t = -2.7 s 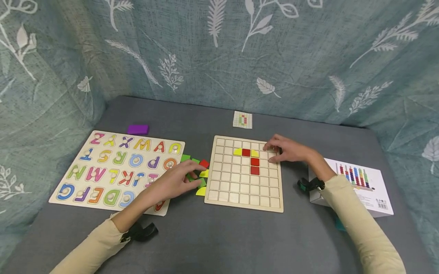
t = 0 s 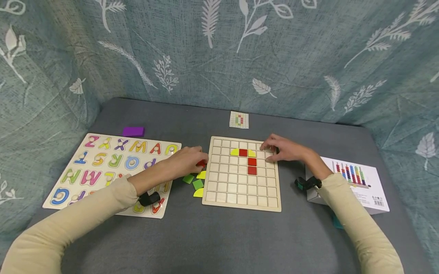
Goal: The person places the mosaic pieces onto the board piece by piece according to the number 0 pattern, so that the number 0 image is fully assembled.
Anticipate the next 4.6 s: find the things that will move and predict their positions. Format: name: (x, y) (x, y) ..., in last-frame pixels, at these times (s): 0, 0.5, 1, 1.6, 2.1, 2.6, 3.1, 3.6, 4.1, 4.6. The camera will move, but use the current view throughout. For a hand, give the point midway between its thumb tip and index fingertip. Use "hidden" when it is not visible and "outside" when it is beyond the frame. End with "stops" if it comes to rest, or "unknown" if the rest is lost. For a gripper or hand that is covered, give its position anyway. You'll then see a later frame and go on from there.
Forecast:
red square mosaic tile: (201, 163) (211, 171) (227, 176) (235, 178) (248, 176) (254, 179) stops
left hand: (198, 166) (208, 174) (222, 179) (229, 180) (242, 178) (247, 181) (246, 183) (227, 187) (181, 185) (181, 185)

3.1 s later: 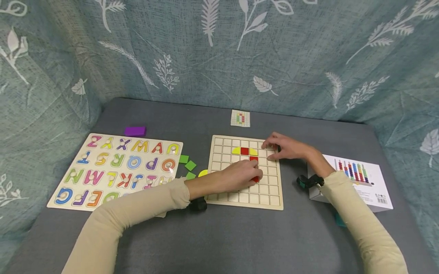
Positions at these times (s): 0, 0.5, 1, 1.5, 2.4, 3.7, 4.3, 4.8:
yellow quarter-circle mosaic tile: (201, 193) (201, 193) (201, 193) (201, 193) (201, 193) (201, 190) (191, 187) hidden
left hand: (248, 181) (228, 185) (183, 184) (183, 184) (196, 191) (194, 198) (181, 193) (184, 191)

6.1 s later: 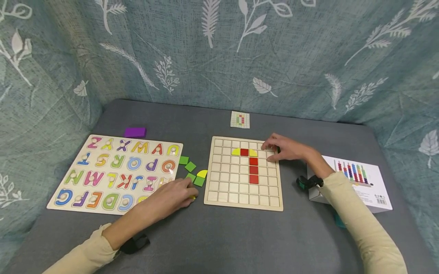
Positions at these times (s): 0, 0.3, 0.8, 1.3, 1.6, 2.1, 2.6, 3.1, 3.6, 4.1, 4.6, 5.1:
yellow quarter-circle mosaic tile: (193, 198) (193, 196) (193, 195) (192, 192) (195, 192) (200, 191) (205, 195) (215, 191) (245, 192) (258, 191) (254, 191) (254, 192)
left hand: (187, 197) (188, 195) (190, 194) (190, 192) (190, 191) (195, 191) (200, 194) (210, 189) (237, 190) (248, 192) (246, 193) (243, 193)

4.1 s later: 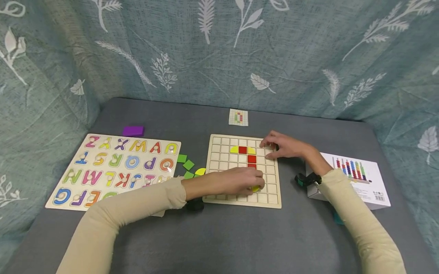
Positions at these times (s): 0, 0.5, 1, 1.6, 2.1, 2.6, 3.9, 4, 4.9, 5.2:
left hand: (246, 190) (245, 190) (242, 190) (241, 187) (237, 188) (242, 190) (169, 180) (170, 180) (180, 177) (185, 173)

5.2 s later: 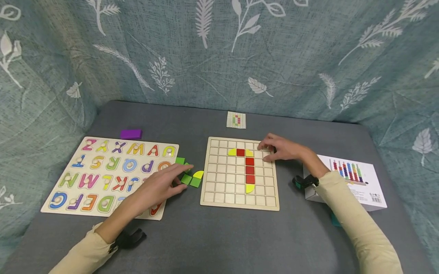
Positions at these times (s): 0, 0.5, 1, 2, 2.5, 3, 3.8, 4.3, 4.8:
left hand: (183, 176) (183, 178) (182, 184) (179, 190) stops

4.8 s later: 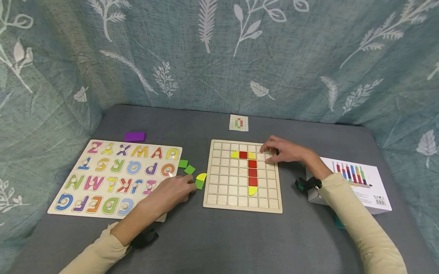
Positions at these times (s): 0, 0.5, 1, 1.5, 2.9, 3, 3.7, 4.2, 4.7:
green square mosaic tile: hidden hidden (228, 191) (244, 192) stops
left hand: (184, 190) (186, 190) (222, 191) (236, 190) (195, 183) (195, 183) (197, 184) (195, 182) (189, 186)

